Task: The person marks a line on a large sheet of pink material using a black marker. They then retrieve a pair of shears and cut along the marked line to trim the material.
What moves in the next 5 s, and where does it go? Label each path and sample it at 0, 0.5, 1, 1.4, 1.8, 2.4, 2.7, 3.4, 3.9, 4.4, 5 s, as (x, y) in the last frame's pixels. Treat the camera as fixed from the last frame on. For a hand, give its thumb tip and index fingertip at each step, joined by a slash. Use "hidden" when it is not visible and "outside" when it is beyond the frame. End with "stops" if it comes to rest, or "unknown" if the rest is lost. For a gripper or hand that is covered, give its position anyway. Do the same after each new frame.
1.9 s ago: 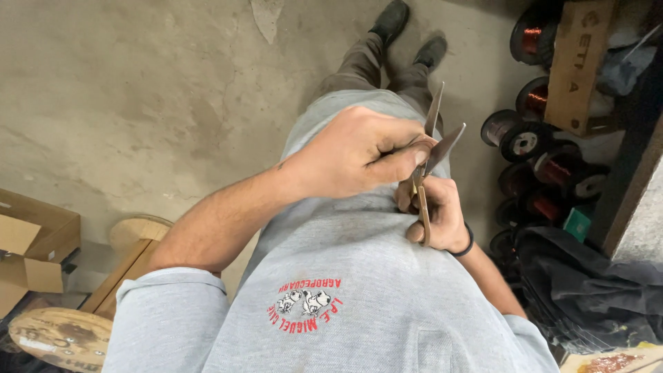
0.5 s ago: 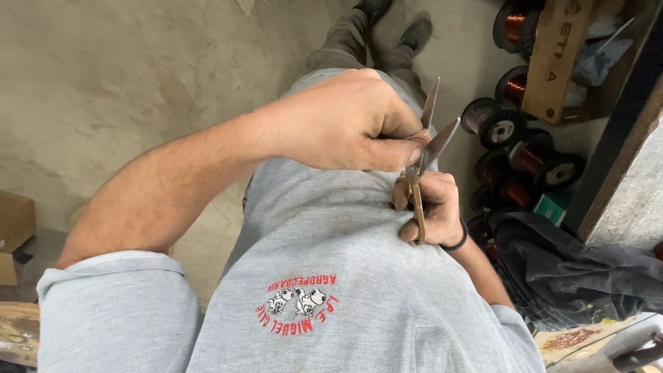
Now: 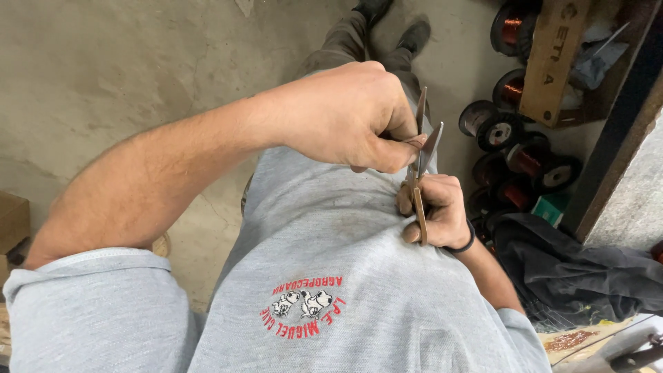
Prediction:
brass-handled shears: (415, 174) (413, 176) (418, 170) (418, 166) (417, 162) (413, 165) (405, 165) (403, 172) (409, 163) stops
small piece of pink material: (415, 142) (414, 147) (414, 138) (414, 136) (414, 130) (408, 136) (400, 135) (396, 136) (407, 126) (412, 130) (414, 130)
left hand: (409, 156)/(370, 160) (402, 156)/(368, 153) (402, 156)/(417, 141) (398, 152)/(382, 155) (402, 145)/(379, 149) (398, 147)/(381, 152) (383, 148)/(366, 144) (377, 142)/(354, 138) (406, 139)/(411, 129) (403, 142)/(395, 144) (404, 142)/(389, 146)
right hand: (402, 242)/(409, 214) (397, 242)/(405, 215) (397, 234)/(405, 211) (409, 236)/(397, 197) (406, 232)/(397, 193) (399, 237)/(399, 204) (389, 235)/(397, 205) (386, 237)/(396, 212) (386, 228)/(393, 203) (393, 234)/(395, 198) (396, 231)/(386, 174)

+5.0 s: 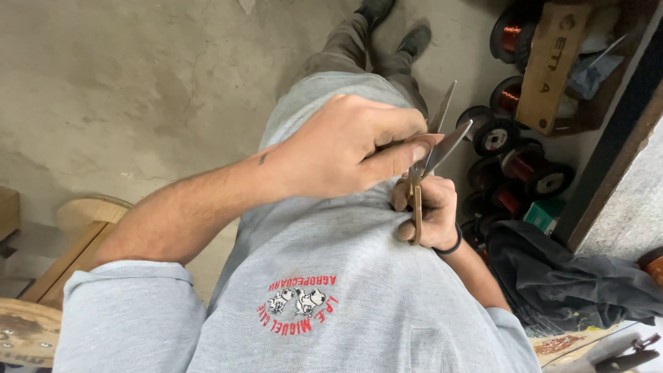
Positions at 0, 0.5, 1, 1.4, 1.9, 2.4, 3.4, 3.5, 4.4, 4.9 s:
small piece of pink material: (426, 141) (430, 143) (431, 143) (414, 136) (423, 121) (422, 127) (432, 128) (435, 132) (422, 141) (413, 143)
left hand: (415, 153)/(400, 155) (420, 156)/(421, 154) (416, 156)/(421, 153) (402, 145)/(380, 148) (411, 136)/(411, 130) (408, 143)/(395, 142) (421, 146)/(401, 152) (423, 147)/(390, 154) (397, 154)/(392, 157) (388, 153)/(376, 156)
right hand: (400, 237)/(391, 179) (400, 242)/(395, 202) (401, 239)/(402, 210) (392, 238)/(403, 214) (390, 230)/(402, 211) (397, 234)/(398, 208) (412, 235)/(407, 207) (409, 238)/(407, 209) (395, 242)/(405, 216) (395, 242)/(405, 217)

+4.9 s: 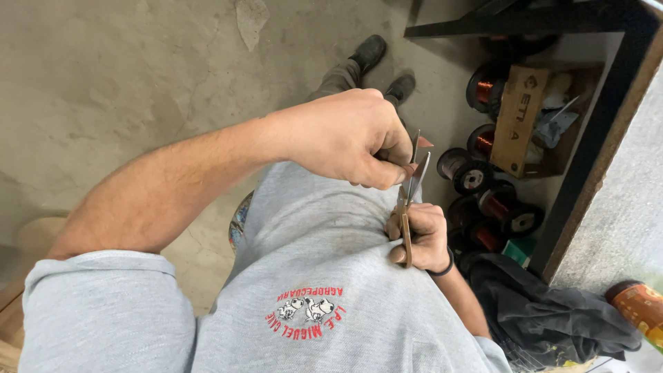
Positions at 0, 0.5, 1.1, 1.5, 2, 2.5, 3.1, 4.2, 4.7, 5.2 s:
small piece of pink material: (409, 169) (421, 161) (419, 173) (418, 181) (419, 183) (409, 179) (406, 167) (407, 182) (407, 171) (401, 172)
left hand: (388, 177)/(377, 179) (421, 172)/(409, 175) (419, 181)/(396, 190) (414, 188)/(394, 198) (414, 191)/(377, 196) (407, 188)/(363, 182) (398, 176)/(398, 177) (399, 189)/(386, 197) (397, 177)/(391, 184) (392, 180)/(376, 182)

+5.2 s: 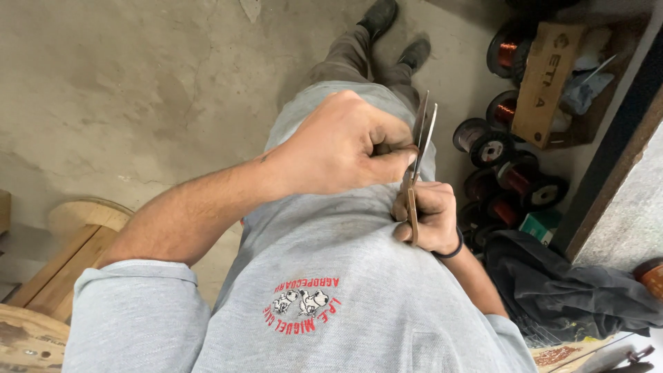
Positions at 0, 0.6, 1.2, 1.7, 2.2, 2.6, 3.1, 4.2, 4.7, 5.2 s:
brass-handled shears: (412, 176) (467, 140) (415, 180) (417, 174) (415, 175) (415, 173) (410, 174) (407, 164) stops
small piece of pink material: (411, 151) (410, 187) (421, 153) (423, 152) (420, 150) (418, 149) (408, 149) (403, 133) (409, 132) (411, 131)
left hand: (402, 161)/(384, 163) (400, 193)/(401, 184) (418, 150)/(420, 148) (415, 154)/(418, 150) (412, 161)/(415, 158) (412, 157)/(413, 155) (401, 158)/(397, 160) (396, 140)/(395, 144) (401, 140)/(408, 137) (403, 140)/(411, 136)
right hand: (390, 238)/(405, 223) (403, 195)/(416, 189) (404, 249)/(397, 209) (409, 248)/(402, 209) (409, 240)/(386, 184) (407, 239)/(393, 198) (394, 237)/(405, 218) (396, 223)/(396, 203) (401, 222)/(397, 201) (402, 224)/(396, 198)

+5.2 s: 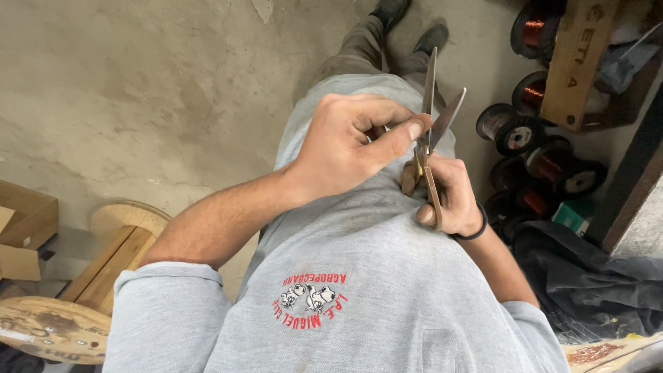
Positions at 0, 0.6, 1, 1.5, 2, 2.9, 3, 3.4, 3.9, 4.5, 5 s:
brass-handled shears: (424, 152) (423, 155) (421, 155) (419, 155) (419, 162) (412, 157) (410, 156) (411, 155) (407, 161) (418, 173) (419, 185)
small piece of pink material: (422, 122) (421, 127) (419, 128) (412, 131) (412, 138) (402, 134) (400, 134) (398, 136) (395, 144) hidden hidden
left hand: (413, 132)/(422, 127) (412, 135)/(421, 130) (411, 139)/(415, 131) (403, 141)/(411, 135) (405, 145)/(388, 155) (399, 138)/(377, 149) (395, 140)/(376, 151) (388, 142)/(373, 150) (381, 148)/(372, 159) (374, 173)/(379, 170) (393, 184)/(385, 182)
right hand: (417, 218)/(411, 191) (418, 222)/(414, 197) (414, 218)/(415, 198) (401, 217)/(416, 206) (419, 228)/(417, 201) (417, 227)/(413, 197) (412, 227)/(414, 199) (418, 226)/(415, 200) (421, 232)/(415, 201) (410, 231)/(441, 199) (435, 220)/(451, 202)

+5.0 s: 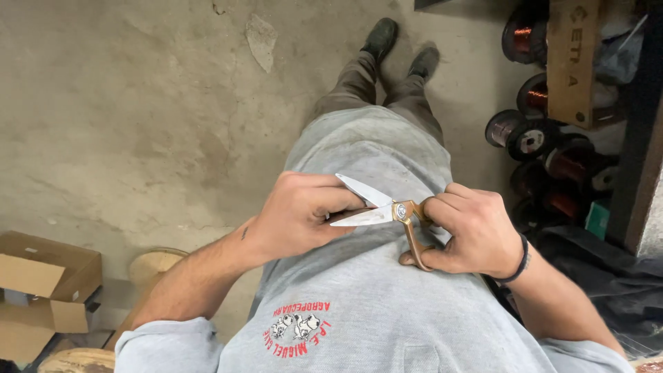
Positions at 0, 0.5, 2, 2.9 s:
brass-handled shears: (399, 211) (413, 192) outside outside
small piece of pink material: hidden (376, 200) outside outside
left hand: (365, 216)/(357, 215) (371, 205)/(365, 207) outside outside
right hand: (419, 243)/(429, 225) (416, 243)/(439, 218) outside outside

